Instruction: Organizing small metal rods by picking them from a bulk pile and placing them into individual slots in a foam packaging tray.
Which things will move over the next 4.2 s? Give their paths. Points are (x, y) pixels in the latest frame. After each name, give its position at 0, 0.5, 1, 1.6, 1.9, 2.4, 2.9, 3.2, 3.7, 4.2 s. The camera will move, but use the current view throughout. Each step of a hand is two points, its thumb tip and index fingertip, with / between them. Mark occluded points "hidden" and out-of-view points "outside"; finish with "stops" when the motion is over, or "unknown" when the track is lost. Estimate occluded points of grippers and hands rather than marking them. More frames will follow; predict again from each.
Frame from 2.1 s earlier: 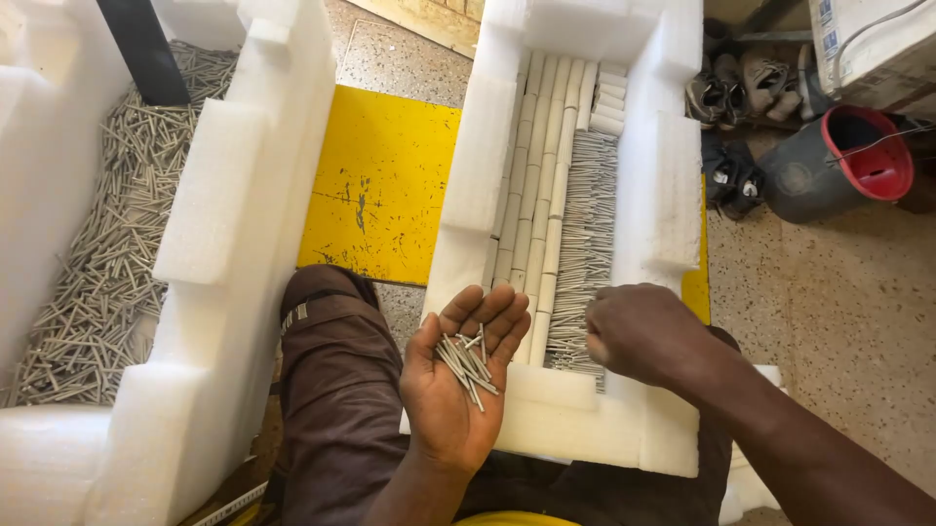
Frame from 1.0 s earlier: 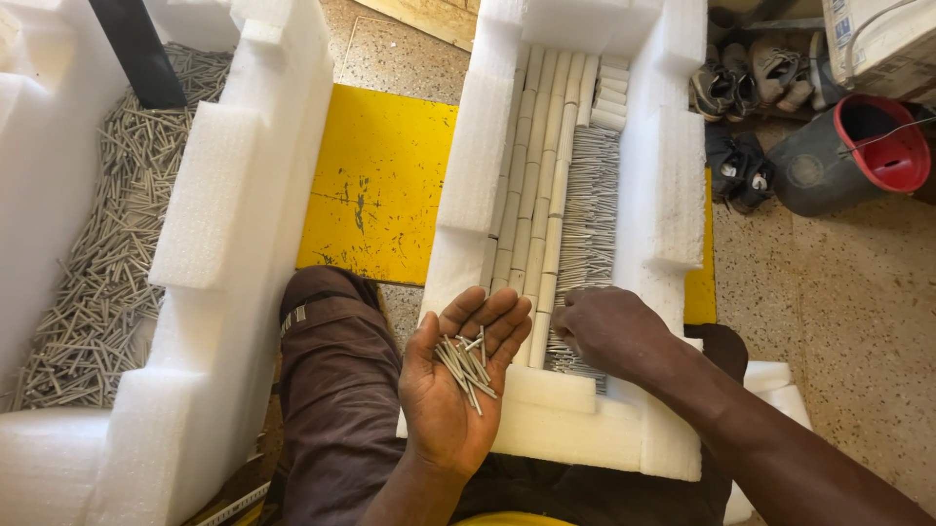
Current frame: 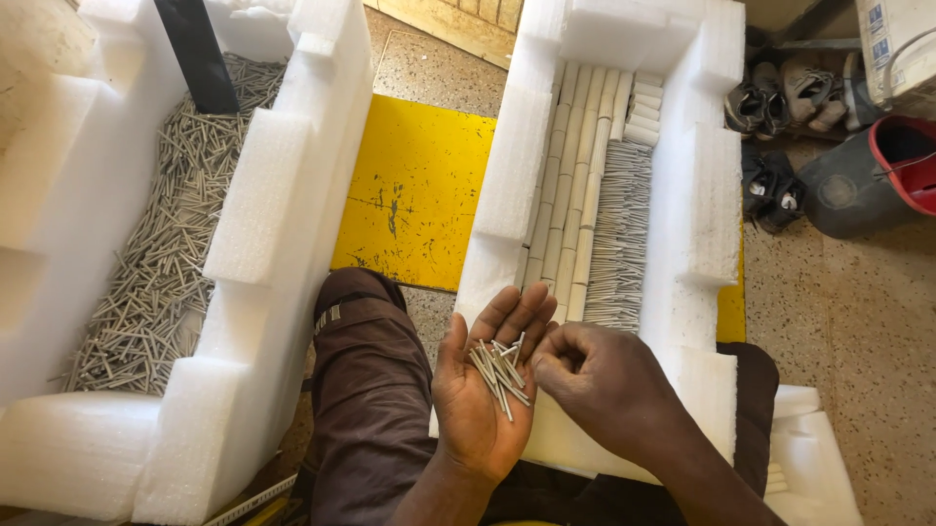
handful of small metal rods: (499, 373) (494, 371) (493, 370) (504, 363) (520, 353) (499, 342) stops
left hand: (453, 321)/(513, 289) (448, 321)/(510, 289) (449, 320)/(509, 292) (467, 319)/(518, 293) (494, 313)/(538, 291) (486, 301)/(506, 326) (492, 305)/(508, 328) stops
right hand: (545, 372)/(549, 383) (525, 381)/(536, 388) (519, 418)/(524, 392) (539, 406)/(544, 397) (584, 381)/(574, 383) (631, 360)/(642, 364) (614, 343)/(629, 348) (612, 357)/(628, 360) (608, 363)/(626, 375) (601, 374)/(615, 376)

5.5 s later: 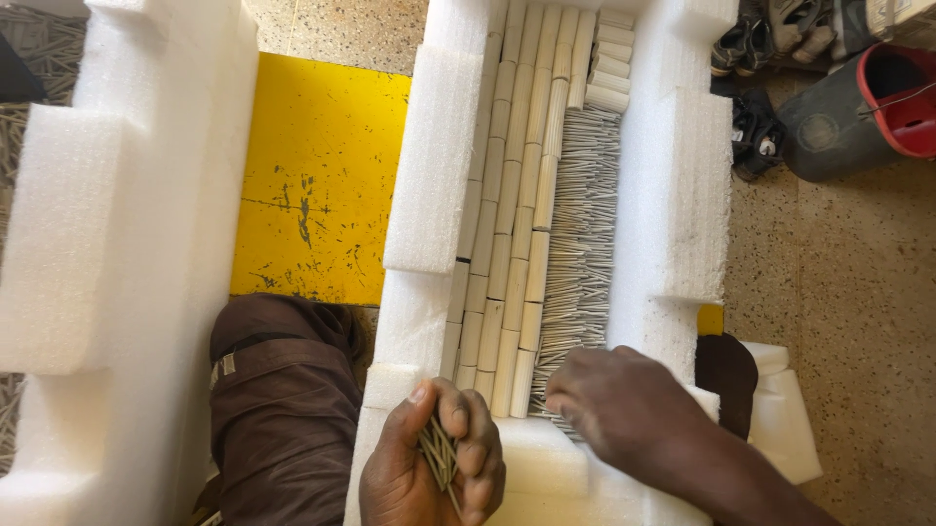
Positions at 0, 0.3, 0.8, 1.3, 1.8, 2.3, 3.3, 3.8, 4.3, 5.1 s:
handful of small metal rods: (437, 453) (447, 450) (432, 474) (405, 466) (407, 452) (418, 439) (417, 439) (451, 463) (464, 470) (458, 459)
left hand: (423, 388)/(451, 426) (393, 390)/(464, 379) (384, 412)/(456, 385) (360, 414)/(426, 379) (364, 397)/(421, 374) (376, 394)/(435, 362) (378, 398)/(435, 362) (403, 405)/(475, 365) (430, 408)/(507, 378) (422, 402)/(493, 371)
right hand: (553, 402)/(562, 411) (541, 476)/(547, 472) (478, 482)/(490, 481) (468, 520)/(479, 520) (595, 443)/(609, 457) (581, 426)/(596, 431) (555, 423)/(574, 440) (499, 485)/(505, 451) (505, 477)/(501, 446) (531, 445)/(525, 427)

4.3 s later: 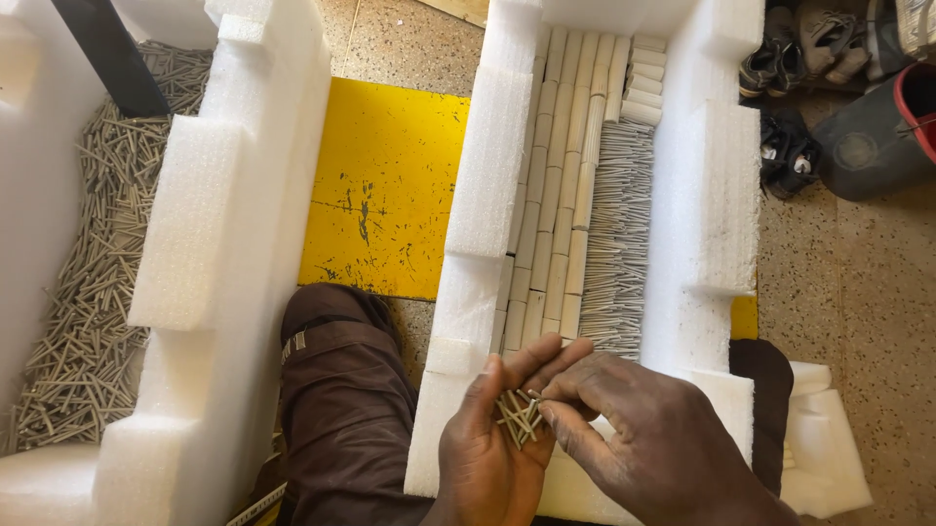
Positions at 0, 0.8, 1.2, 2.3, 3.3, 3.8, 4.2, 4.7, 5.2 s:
handful of small metal rods: (518, 416) (511, 410) (514, 431) (503, 426) (493, 404) (501, 404) (499, 404) (493, 398) (503, 408)
left hand: (488, 363)/(555, 340) (481, 359)/(542, 336) (523, 393)/(534, 357) (508, 390)/(511, 353) (485, 370)/(495, 338) (491, 372)/(503, 344) (490, 372)/(501, 344) (470, 359)/(499, 337) (466, 369)/(523, 337)
right hand: (555, 422)/(551, 397) (576, 401)/(571, 385) (590, 434)/(584, 421) (540, 450)/(544, 436) (624, 397)/(623, 398) (588, 398)/(595, 412) (584, 400)/(583, 394) (590, 367)/(589, 363) (524, 448)/(531, 428)

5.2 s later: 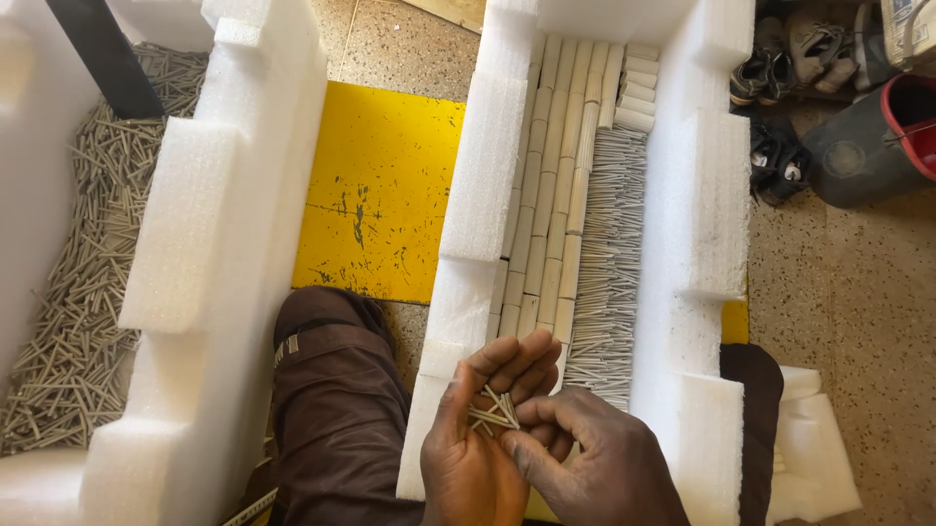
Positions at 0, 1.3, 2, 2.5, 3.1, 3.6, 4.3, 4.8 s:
handful of small metal rods: (494, 412) (499, 409) (511, 408) (514, 409) (514, 409) (497, 409) (496, 417) (476, 413)
left hand: (458, 373)/(515, 341) (481, 374)/(512, 359) (496, 382)/(511, 361) (501, 389)/(510, 362) (503, 391)/(508, 362) (449, 363)/(512, 348) (452, 376)/(510, 355) (431, 372)/(490, 347)
right hand: (515, 451)/(523, 431) (619, 390)/(630, 383) (615, 395)/(625, 408) (601, 410)/(614, 410) (585, 406)/(601, 403) (578, 356)/(583, 353) (542, 430)/(547, 425) (514, 425)/(523, 418)

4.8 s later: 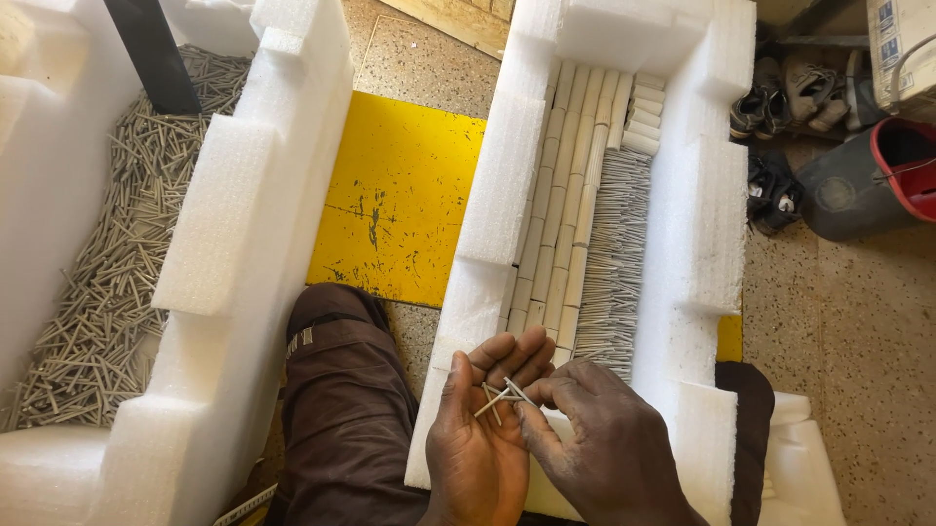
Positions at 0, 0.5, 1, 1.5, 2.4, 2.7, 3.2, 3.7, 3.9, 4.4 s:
handful of small metal rods: (494, 402) (485, 387) (496, 387) (494, 385) (504, 384) stops
small metal rod: (521, 394) (604, 386) hidden hidden hidden hidden hidden hidden hidden hidden
left hand: (452, 361)/(509, 341) (453, 359)/(503, 337) (475, 362)/(513, 341) (474, 359)/(513, 339) (478, 363)/(515, 342) (480, 363)/(516, 342) stops
right hand: (528, 415)/(537, 409) (620, 406)/(641, 419) (612, 400)/(622, 403) (615, 402)/(621, 405) (594, 414)/(626, 407) (599, 416)/(626, 413) (587, 408)/(618, 395) (596, 401)/(617, 389) (587, 407)/(610, 393) (596, 405)/(610, 393)

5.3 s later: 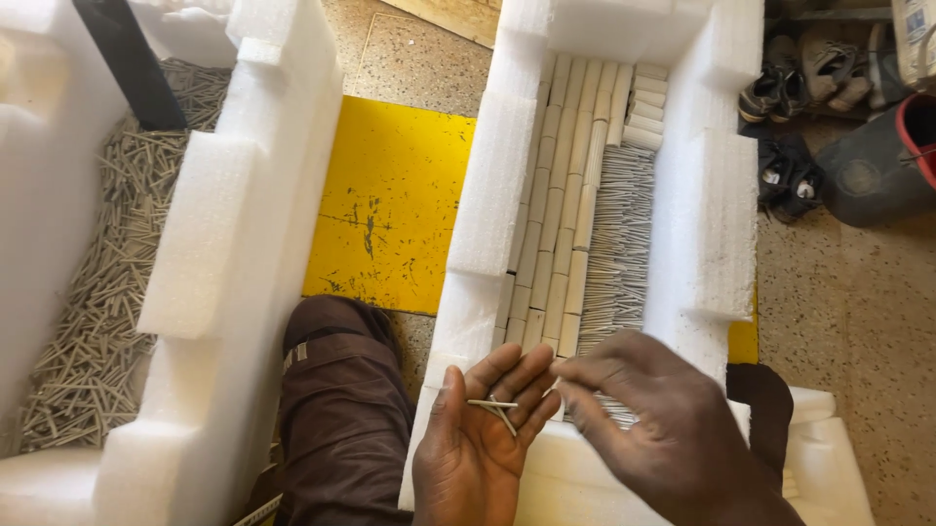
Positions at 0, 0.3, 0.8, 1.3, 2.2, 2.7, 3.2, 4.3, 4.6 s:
left hand: (444, 377)/(516, 348) (438, 387)/(512, 352) (416, 398)/(491, 331) (483, 403)/(494, 352) (480, 392)/(490, 350) (474, 396)/(487, 353) stops
right hand: (567, 402)/(562, 372) (507, 441)/(514, 425) (501, 426)/(497, 409) (605, 408)/(610, 404) (609, 406)/(629, 416) (592, 393)/(597, 412) (584, 393)/(583, 387) (572, 403)/(580, 402) (573, 416)/(576, 405)

